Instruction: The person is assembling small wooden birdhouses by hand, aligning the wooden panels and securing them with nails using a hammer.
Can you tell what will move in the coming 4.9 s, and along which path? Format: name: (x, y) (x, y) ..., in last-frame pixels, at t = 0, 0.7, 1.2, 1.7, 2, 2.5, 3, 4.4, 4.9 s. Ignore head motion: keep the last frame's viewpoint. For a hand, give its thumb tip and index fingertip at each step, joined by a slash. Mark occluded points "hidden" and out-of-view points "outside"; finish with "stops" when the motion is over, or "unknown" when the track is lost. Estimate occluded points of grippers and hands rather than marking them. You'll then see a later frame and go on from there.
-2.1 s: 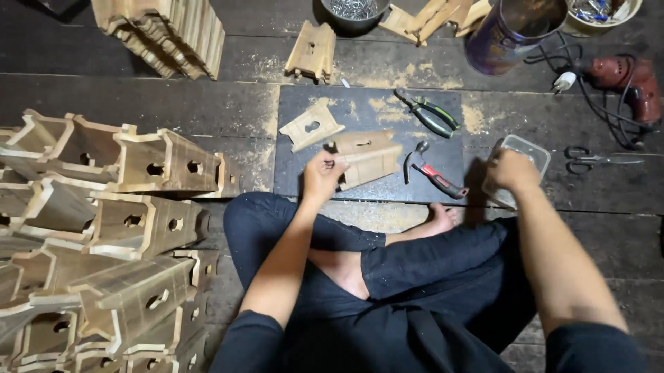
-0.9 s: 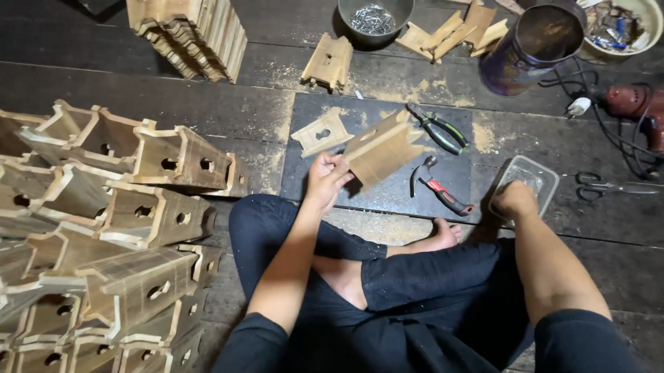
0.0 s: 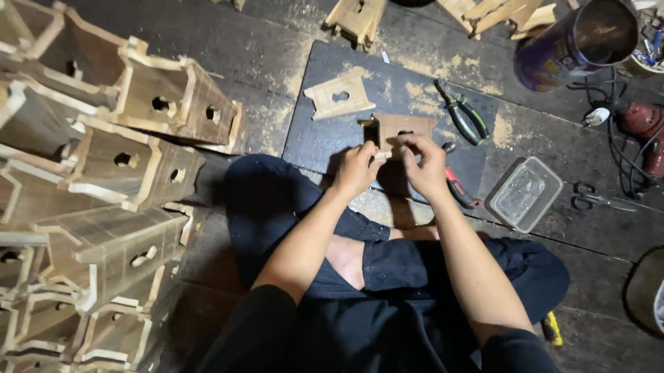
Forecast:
red and black claw hammer: (451, 177) (451, 177) (451, 177) (451, 177) (451, 177) (451, 177) (459, 166) (437, 166) (419, 167)
left hand: (383, 163)/(374, 156) (384, 162)/(375, 155) (385, 162)/(376, 154) (384, 162)/(377, 155) (385, 163)/(377, 155) (380, 164)/(376, 159) (382, 160)/(375, 154) (393, 151)/(391, 150) (384, 151)/(383, 152)
right hand: (403, 147)/(397, 137) (394, 151)/(398, 153) (405, 152)/(407, 152) (403, 155)/(395, 141) (400, 155)/(403, 137) (399, 155)/(395, 154) (451, 168)/(461, 158) (426, 185)/(436, 166) (411, 189)/(418, 169)

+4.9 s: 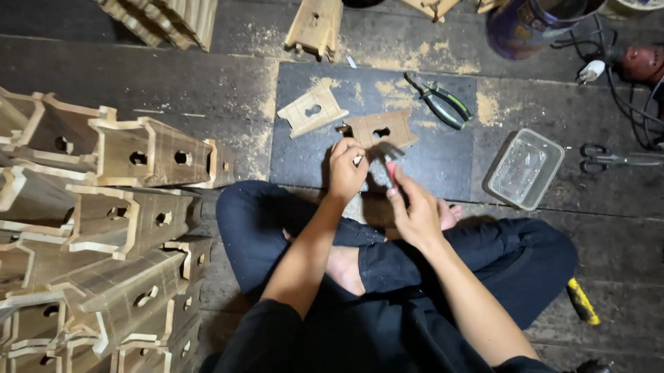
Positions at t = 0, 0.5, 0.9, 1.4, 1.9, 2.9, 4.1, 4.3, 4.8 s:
red and black claw hammer: (391, 169) (409, 165) (414, 167) (393, 171) (421, 158) (422, 161) (394, 173) (430, 165) (439, 175)
left hand: (365, 156)/(364, 157) (367, 158)/(361, 151) (366, 164)/(354, 164) (365, 163)/(353, 166) (366, 164)/(355, 165) (366, 164)/(353, 165) (367, 165)/(355, 166) (358, 163)/(351, 163) (361, 164)/(374, 121)
right hand: (391, 191)/(394, 169) (405, 188)/(413, 163) (407, 186)/(416, 162) (390, 190)/(395, 170) (410, 182)/(421, 156) (414, 180)/(424, 163) (392, 191)/(398, 173) (423, 184)/(434, 165) (502, 177)/(512, 168)

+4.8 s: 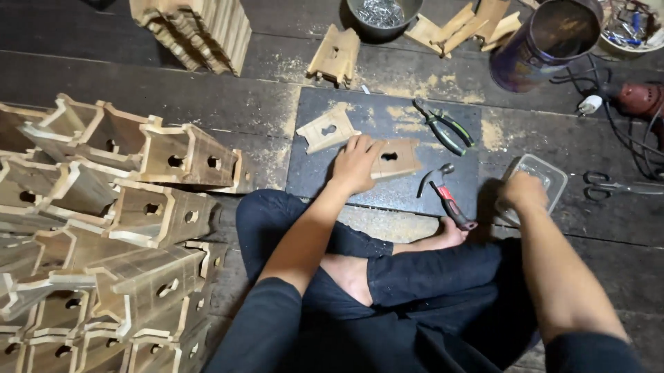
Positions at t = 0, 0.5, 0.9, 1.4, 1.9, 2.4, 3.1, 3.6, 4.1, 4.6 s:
red and black claw hammer: (445, 194) (445, 194) (445, 194) (445, 194) (445, 194) (445, 194) (445, 194) (441, 191) (424, 201) (411, 195)
left hand: (371, 180)/(383, 141) (365, 188)/(382, 153) (367, 200)/(365, 161) (369, 190)/(385, 153) (375, 192)/(386, 155) (375, 191)/(386, 154) (378, 193)/(386, 154) (380, 189)/(387, 152) (378, 189)/(386, 152) (378, 183)/(388, 152)
right hand: (506, 199)/(515, 191) (503, 194)/(514, 196) (504, 191)/(514, 192) (523, 162)/(521, 173) (394, 181)/(395, 182) (395, 182)/(397, 183) (396, 186)/(391, 180) (438, 206)/(451, 193) (415, 215)/(428, 194) (403, 210)/(412, 192)

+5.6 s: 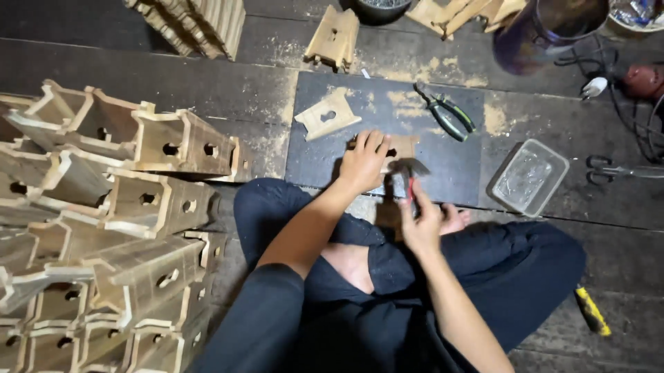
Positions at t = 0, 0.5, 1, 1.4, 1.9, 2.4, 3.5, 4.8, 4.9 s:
partly assembled wooden birdhouse: (387, 153) (385, 152) (385, 151) (384, 152) (396, 176) (382, 171) (375, 170) (396, 156) (395, 153)
pale wooden panel with keyhole: (328, 116) (328, 116) (328, 116) (328, 116) (328, 116) (326, 117) (380, 164) (395, 151) (395, 149)
red and black claw hammer: (411, 186) (445, 182) (408, 184) (429, 182) (481, 171) stops
left hand: (381, 175)/(387, 139) (378, 175)/(384, 139) (379, 175)/(387, 138) (370, 178)/(387, 139) (384, 149)/(382, 160) (333, 128)/(318, 106) (356, 187)/(362, 156) (398, 172)/(409, 133) (399, 172)/(411, 132)
right hand: (403, 200)/(413, 184) (430, 198)/(441, 185) (402, 202)/(410, 185) (423, 198)/(430, 175) (416, 211)/(405, 160) (384, 211)/(398, 154) (376, 194)/(396, 152) (498, 182)/(500, 181) (502, 183)/(502, 178)

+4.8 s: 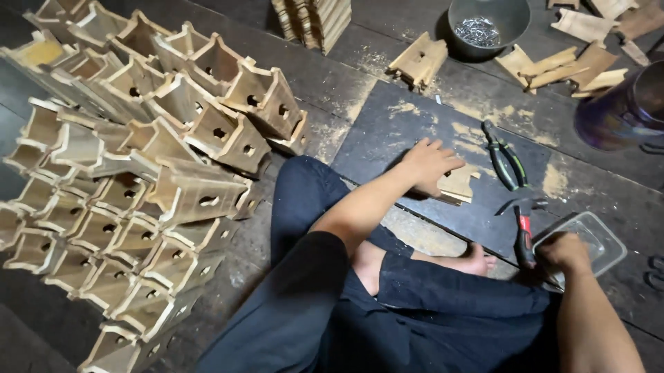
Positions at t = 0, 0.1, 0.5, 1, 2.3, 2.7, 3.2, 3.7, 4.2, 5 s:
red and black claw hammer: (524, 225) (524, 225) (524, 225) (524, 225) (518, 217) (536, 207) (482, 211) (514, 205) (508, 224) (467, 219)
left hand: (440, 196)/(464, 162) (442, 195)/(466, 162) (438, 195)/(463, 160) (439, 201)/(460, 167) (442, 198)/(462, 175) stops
right hand: (541, 247)/(543, 247) (545, 250)/(547, 246) (570, 221)/(569, 219) (466, 197)/(466, 197) (509, 233)/(525, 223) (516, 212)/(527, 208) (475, 219)/(485, 206) (502, 215)/(515, 200) (498, 227)/(495, 230) (458, 222)/(466, 214)

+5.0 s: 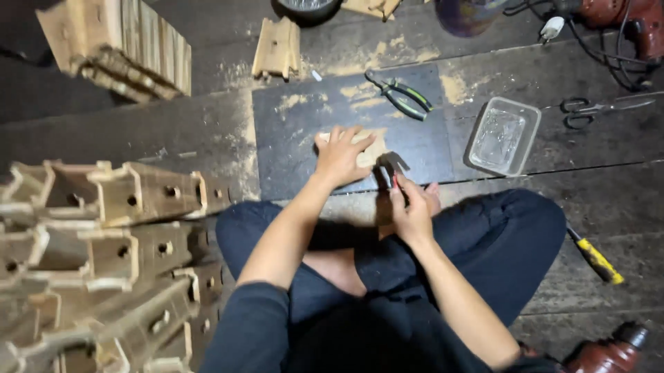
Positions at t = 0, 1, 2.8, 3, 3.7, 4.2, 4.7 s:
partly assembled wooden birdhouse: (353, 151) (355, 159) (360, 142) (362, 142) (354, 143) (363, 140) (360, 139)
pale wooden panel with keyhole: (353, 147) (355, 155) (358, 138) (359, 138) (353, 138) (361, 135) (358, 135)
red and black claw hammer: (397, 180) (434, 152) (412, 165) (412, 165) (412, 165) hidden hidden
left hand: (368, 171)/(373, 140) (359, 174)/(375, 138) (345, 169)/(358, 143) (350, 167)/(354, 142) (343, 170)/(351, 134) (354, 169)/(353, 143) (353, 169)/(351, 146)
right hand: (392, 187)/(394, 176) (430, 163)/(438, 146) unknown

